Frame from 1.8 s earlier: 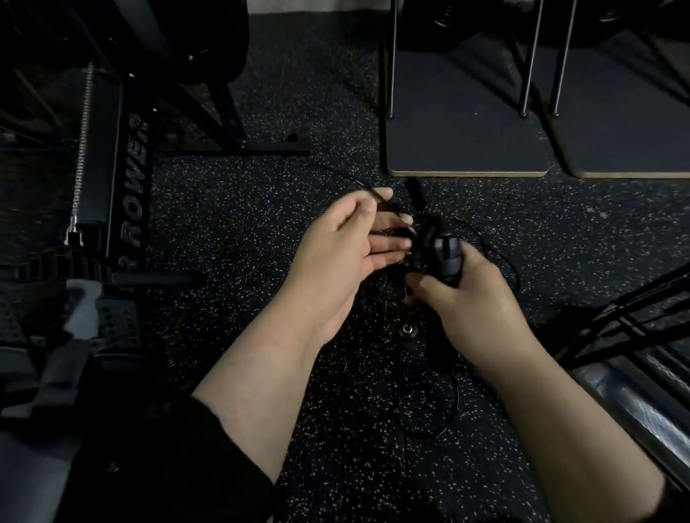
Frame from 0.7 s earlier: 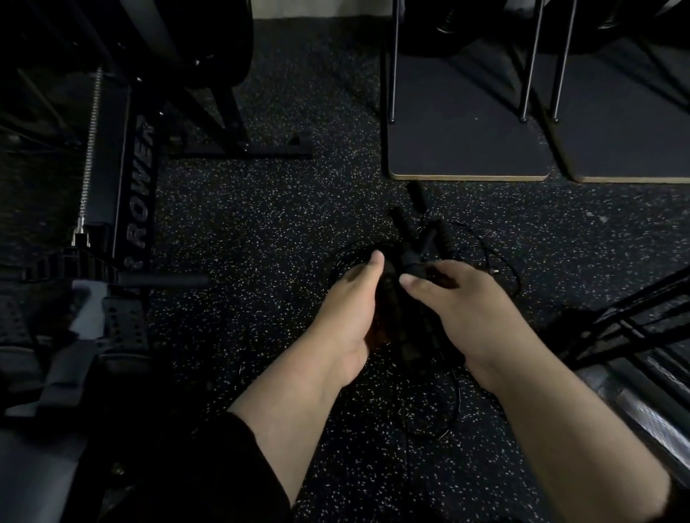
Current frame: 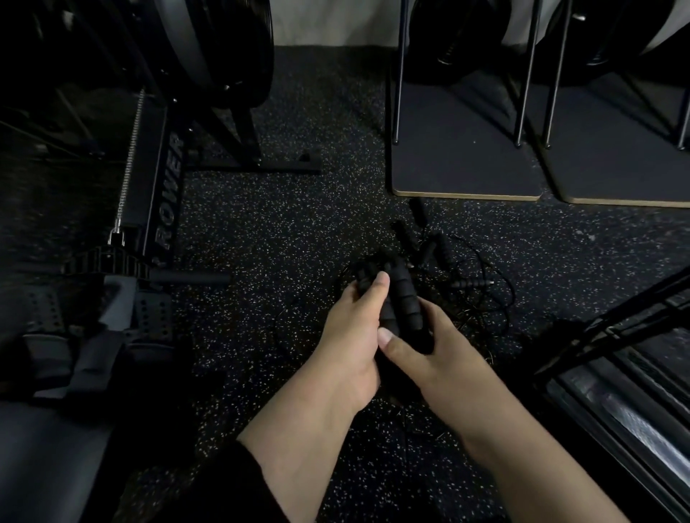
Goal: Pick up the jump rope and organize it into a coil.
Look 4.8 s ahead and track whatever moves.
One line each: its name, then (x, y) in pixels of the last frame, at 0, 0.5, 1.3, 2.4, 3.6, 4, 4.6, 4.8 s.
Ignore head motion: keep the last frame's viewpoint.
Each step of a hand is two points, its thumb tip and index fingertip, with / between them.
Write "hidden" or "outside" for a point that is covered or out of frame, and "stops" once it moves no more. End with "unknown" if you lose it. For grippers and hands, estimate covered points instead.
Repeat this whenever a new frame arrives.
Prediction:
black jump rope with foam handles: (395, 302) (405, 284) (433, 287) (402, 354) (440, 303) (404, 356) (433, 269) (454, 254)
left hand: (389, 273)/(398, 279) (397, 261)/(401, 256) (378, 259)/(399, 255) (420, 312)/(400, 304) (417, 299)/(404, 307) (424, 292)/(415, 296) (399, 288)/(418, 292) (418, 283)/(411, 304)
right hand: (379, 330)/(389, 293) (382, 325)/(402, 282) (446, 316)/(413, 292) (435, 402)/(388, 337) (448, 342)/(436, 265) (441, 399)/(385, 321) (438, 331)/(440, 265) (440, 292)/(469, 246)

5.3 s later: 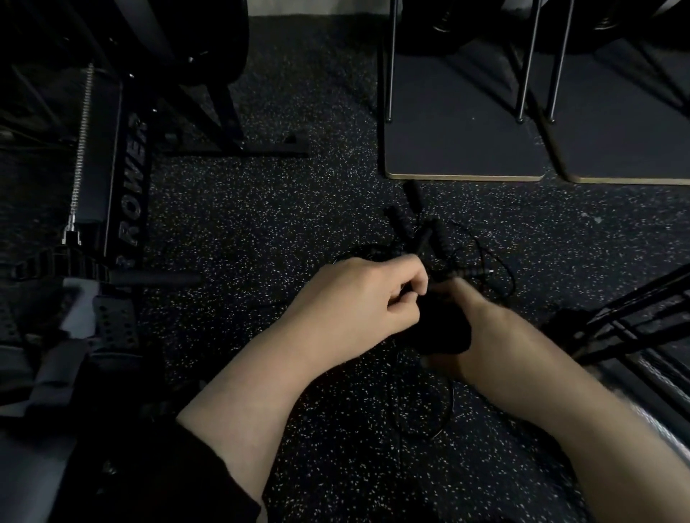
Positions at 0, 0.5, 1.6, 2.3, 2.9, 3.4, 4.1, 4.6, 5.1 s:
black jump rope with foam handles: (437, 320) (369, 395) (448, 271) (425, 351) (409, 352) (409, 344) (482, 200) (518, 184) (513, 185)
left hand: (414, 296)/(418, 297) (413, 296)/(413, 316) (409, 314)/(399, 331) (415, 366)/(402, 338) (406, 296)/(391, 304) (392, 260)/(370, 286) (385, 265)/(385, 278) (355, 245)/(385, 277) (356, 280)/(366, 292)
right hand: (419, 363)/(419, 299) (408, 444)/(386, 366) (433, 310)/(462, 241) (435, 390)/(395, 329) (445, 402)/(403, 345) (447, 397)/(406, 319) (496, 269)/(485, 185) (512, 241)/(536, 175) (510, 241)/(531, 173)

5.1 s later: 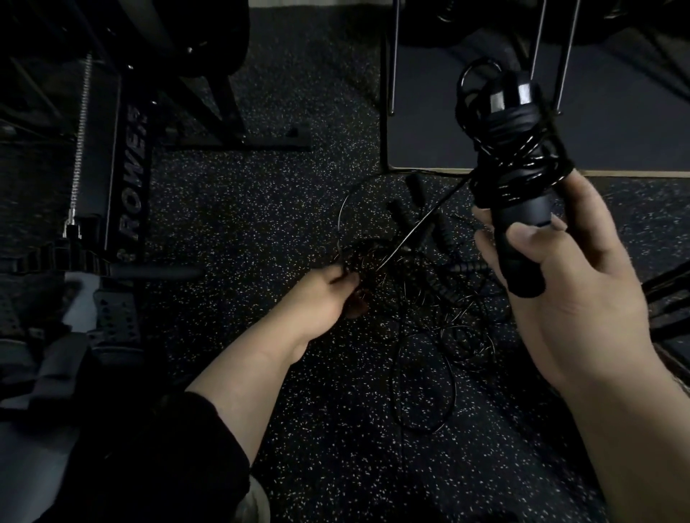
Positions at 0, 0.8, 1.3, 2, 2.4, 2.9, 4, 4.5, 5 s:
black jump rope with foam handles: (517, 175) (440, 233) (451, 229) (437, 272) (392, 351) (403, 332) (483, 212) (466, 237) (390, 342)
left hand: (356, 273)/(367, 286) (419, 267)/(427, 259) (422, 263)/(439, 268) (398, 300)/(379, 317) (395, 271)/(366, 303) (397, 261)/(393, 296) (389, 275)/(392, 292) (403, 279)/(368, 298) (397, 291)/(377, 287)
right hand: (514, 231)/(537, 161) (464, 294)/(433, 218) (470, 283)/(447, 222) (442, 312)/(446, 254) (425, 389)/(388, 322) (447, 392)/(404, 306) (495, 244)/(506, 213) (467, 274)/(489, 214) (419, 384)/(378, 316)

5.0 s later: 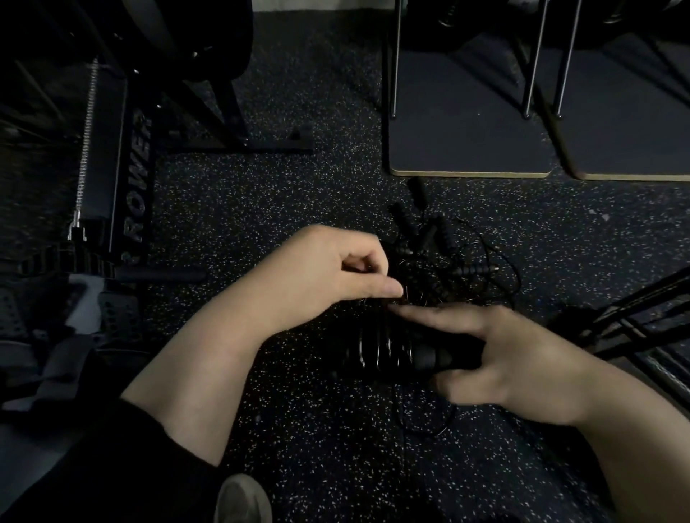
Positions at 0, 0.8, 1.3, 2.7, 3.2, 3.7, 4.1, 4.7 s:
black jump rope with foam handles: (397, 345) (443, 245) (434, 285) (442, 277) (434, 304) (445, 300) (439, 296) (438, 284)
left hand: (404, 295)/(383, 290) (405, 250)/(394, 275) (421, 263)/(435, 272) (345, 189)/(379, 226) (310, 167)/(376, 178) (357, 173)/(405, 178) (382, 188)/(401, 209) (404, 210)/(401, 234)
right hand: (426, 388)/(385, 319) (443, 295)/(456, 218) (450, 266)/(437, 250) (427, 280)/(435, 236) (469, 268)/(396, 272) (478, 254)/(399, 261) (464, 258)/(409, 244) (461, 280)/(444, 213)

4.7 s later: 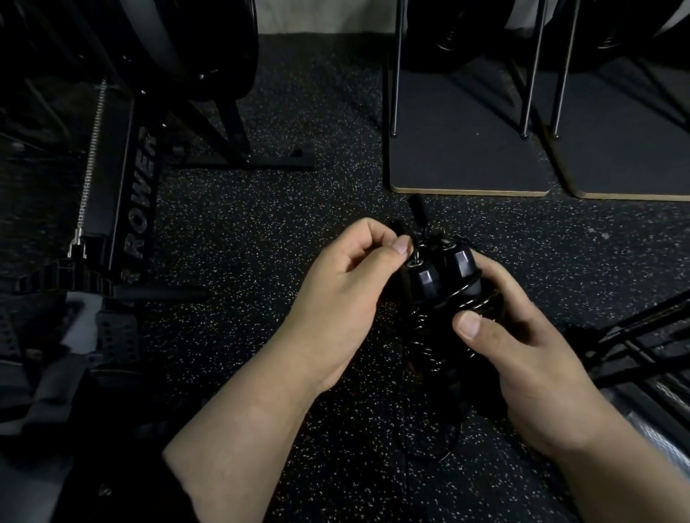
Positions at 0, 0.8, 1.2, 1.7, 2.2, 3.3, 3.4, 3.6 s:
black jump rope with foam handles: (447, 318) (459, 342) (454, 348) (454, 350) (456, 361) (476, 336) (474, 336) (472, 340)
left hand: (411, 240)/(409, 265) (417, 276)/(425, 288) (412, 287)/(411, 283) (414, 290)/(423, 288) (421, 304)/(427, 302) (418, 280)/(432, 277) (420, 283)/(429, 284) (417, 285)/(423, 290)
right hand: (475, 321)/(453, 245) (468, 334)/(448, 282) (463, 355)/(441, 274) (453, 357)/(435, 278) (441, 368)/(423, 295) (487, 335)/(470, 263) (484, 336)/(465, 263) (472, 337)/(458, 257)

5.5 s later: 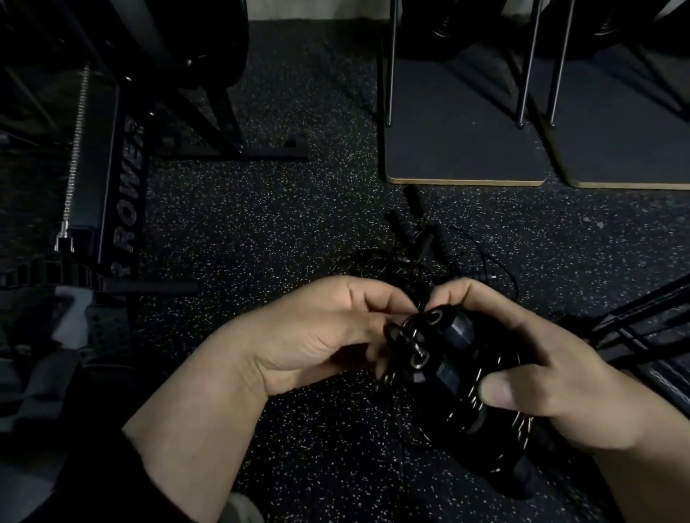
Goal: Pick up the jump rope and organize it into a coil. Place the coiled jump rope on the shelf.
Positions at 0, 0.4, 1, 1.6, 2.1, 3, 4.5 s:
black jump rope with foam handles: (464, 394) (448, 396) (424, 343) (441, 318) (470, 342) hidden hidden
left hand: (411, 333)/(426, 333) (413, 296)/(430, 309) (385, 239)/(427, 277) (437, 289)/(437, 282) (447, 269)/(468, 296) unknown

